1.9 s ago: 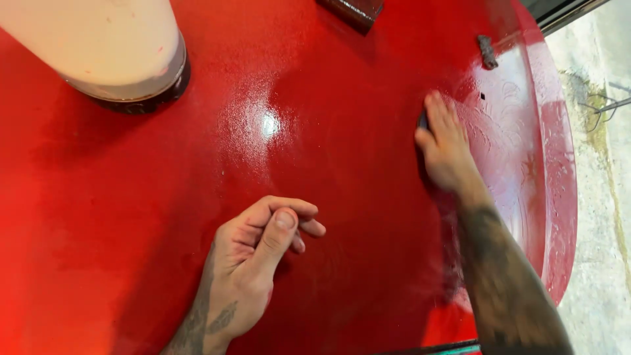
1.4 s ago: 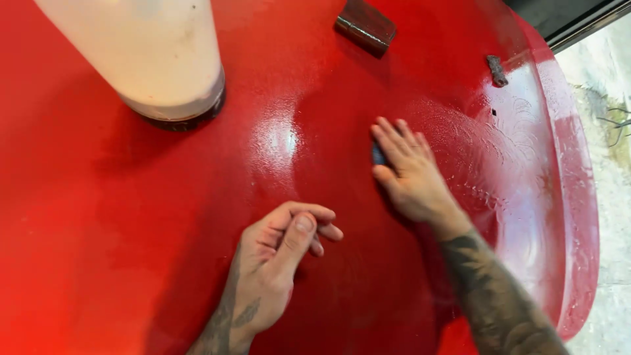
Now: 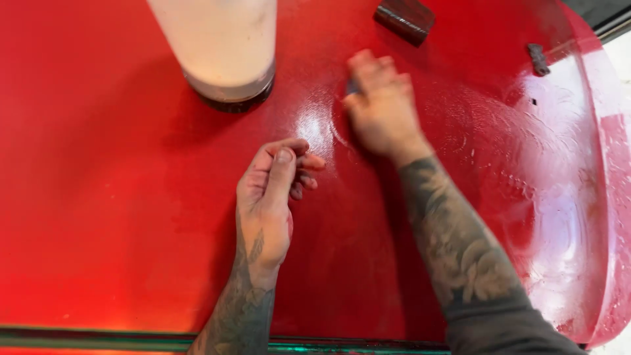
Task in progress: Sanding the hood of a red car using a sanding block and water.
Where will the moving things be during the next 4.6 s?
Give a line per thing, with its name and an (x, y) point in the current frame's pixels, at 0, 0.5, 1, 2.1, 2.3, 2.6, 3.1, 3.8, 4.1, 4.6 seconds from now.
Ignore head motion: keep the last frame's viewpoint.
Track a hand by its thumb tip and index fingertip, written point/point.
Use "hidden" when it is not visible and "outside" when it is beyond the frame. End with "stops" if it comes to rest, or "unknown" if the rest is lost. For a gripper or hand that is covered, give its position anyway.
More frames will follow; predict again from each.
round sanding disc: (368, 91) (379, 161) (406, 139) (351, 240) (366, 169) (381, 174) (326, 225) (413, 164) (498, 197) (585, 301)
left hand: (284, 152)/(304, 147) (285, 155)/(307, 151) (297, 161)/(319, 158) (266, 160)/(288, 163) (278, 157)/(296, 156) (284, 153)/(307, 150) (292, 162)/(315, 159) (292, 199)/(282, 174) (397, 246)/(365, 181) (362, 208)/(324, 146)
right hand: (349, 114)/(353, 71) (365, 161)/(365, 116) (394, 164)/(400, 124) (341, 261)/(337, 213) (338, 207)/(344, 162) (348, 200)/(355, 154) (317, 240)/(311, 196) (388, 183)/(406, 139) (476, 199)/(509, 172) (619, 298)/(606, 278)

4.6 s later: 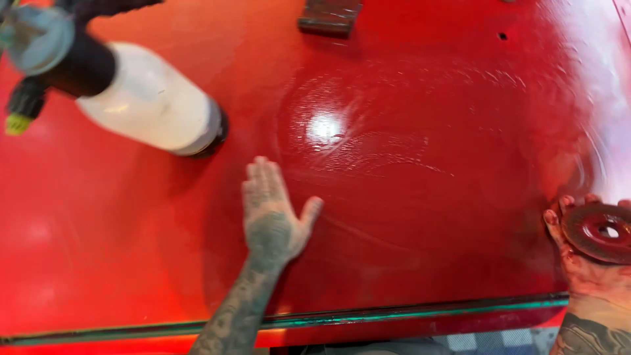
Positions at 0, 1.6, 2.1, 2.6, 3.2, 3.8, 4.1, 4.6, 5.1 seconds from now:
round sanding disc: (603, 233) hidden (596, 253) (622, 256) (625, 256) outside outside outside outside
left hand: (320, 201)/(271, 161) (408, 138)/(364, 94) (460, 213)/(450, 155) (434, 101)/(389, 62) (550, 122)/(539, 70) (341, 114)/(291, 88) (430, 96)/(379, 62) (571, 94)/(531, 44) (560, 123)/(540, 69)

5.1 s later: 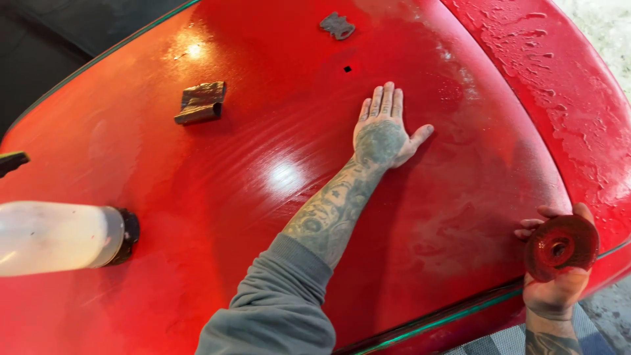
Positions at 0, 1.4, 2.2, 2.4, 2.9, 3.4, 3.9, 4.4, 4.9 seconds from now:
round sanding disc: (561, 248) (555, 242) (547, 245) (549, 242) (554, 243) (558, 247) stops
left hand: (430, 129)/(395, 89) (283, 178)/(250, 148) (234, 198)/(199, 176) (245, 192)/(203, 174) (308, 165)/(258, 144) (345, 150)/(294, 125) (374, 131)/(323, 103) (445, 203)/(416, 146) (301, 236)/(268, 190)
right hand: (579, 266)/(573, 215) (580, 243)/(548, 213) (566, 229)/(542, 213) (568, 229)/(541, 212) (579, 237)/(560, 205) (580, 256)/(574, 207) (575, 267)/(573, 214) (579, 265)/(575, 212) (570, 266)/(576, 208)

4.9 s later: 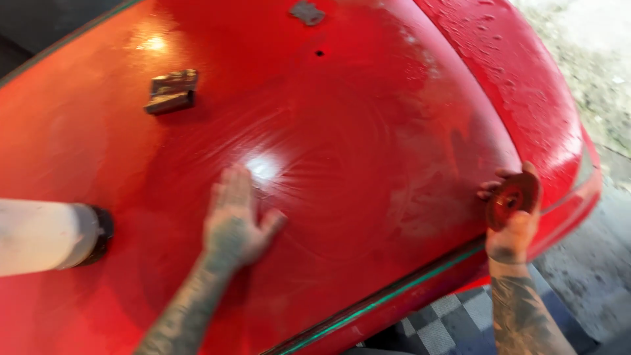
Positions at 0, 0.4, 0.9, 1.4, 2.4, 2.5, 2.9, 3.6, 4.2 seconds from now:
round sanding disc: (513, 201) (517, 194) (528, 187) (516, 193) (322, 192) (324, 188) (326, 192) (510, 199) (511, 205)
left hand: (284, 214)/(248, 171) (385, 122)/(346, 85) (442, 216)/(441, 169) (203, 242)/(163, 221) (159, 282)/(109, 276) (158, 284)/(109, 278) (161, 282)/(108, 277) (313, 216)/(265, 188) (466, 165)/(432, 119)
right hand: (523, 213)/(525, 166) (496, 210)/(532, 162) (505, 199)/(547, 162) (487, 196)/(533, 165) (302, 209)/(318, 165) (303, 204)/(320, 160) (303, 207)/(322, 162) (495, 207)/(525, 173) (501, 219)/(527, 177)

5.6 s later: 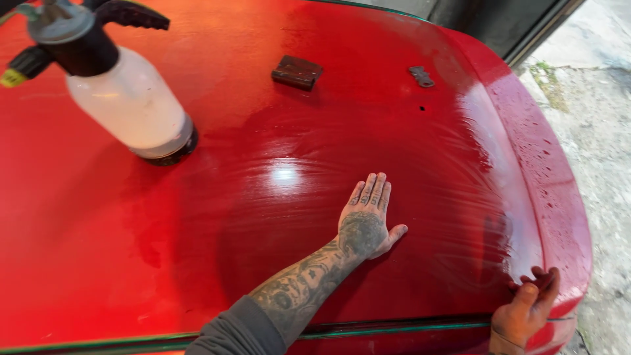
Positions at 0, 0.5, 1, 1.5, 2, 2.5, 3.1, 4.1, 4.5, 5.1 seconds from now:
round sanding disc: (537, 286) (490, 269) (439, 251) (385, 232) (369, 174) (328, 209) (298, 224) (269, 224) (267, 174) (266, 185)
left hand: (405, 227)/(385, 182) (290, 221)/(264, 174) (195, 218)/(156, 180) (215, 204)/(174, 169) (221, 207)/(180, 171) (222, 204)/(179, 168) (222, 202)/(176, 167) (199, 200)/(182, 168) stops

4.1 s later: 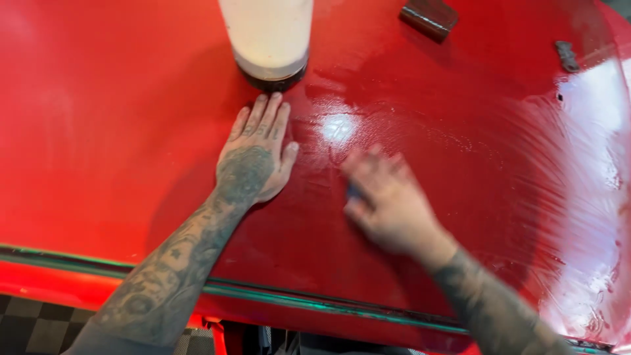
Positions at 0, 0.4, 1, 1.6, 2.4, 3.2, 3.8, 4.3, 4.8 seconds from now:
round sanding disc: (368, 187) (380, 130) (377, 143) (349, 202) (307, 211) (353, 219) (364, 219) (333, 266) (367, 193)
right hand: (343, 195)/(340, 150) (345, 159)/(354, 117) (340, 172)/(345, 129) (324, 204)/(322, 161) (301, 224)/(298, 186) (313, 246)/(307, 205) (323, 243)/(318, 206) (328, 264)/(319, 229) (334, 228)/(334, 192)

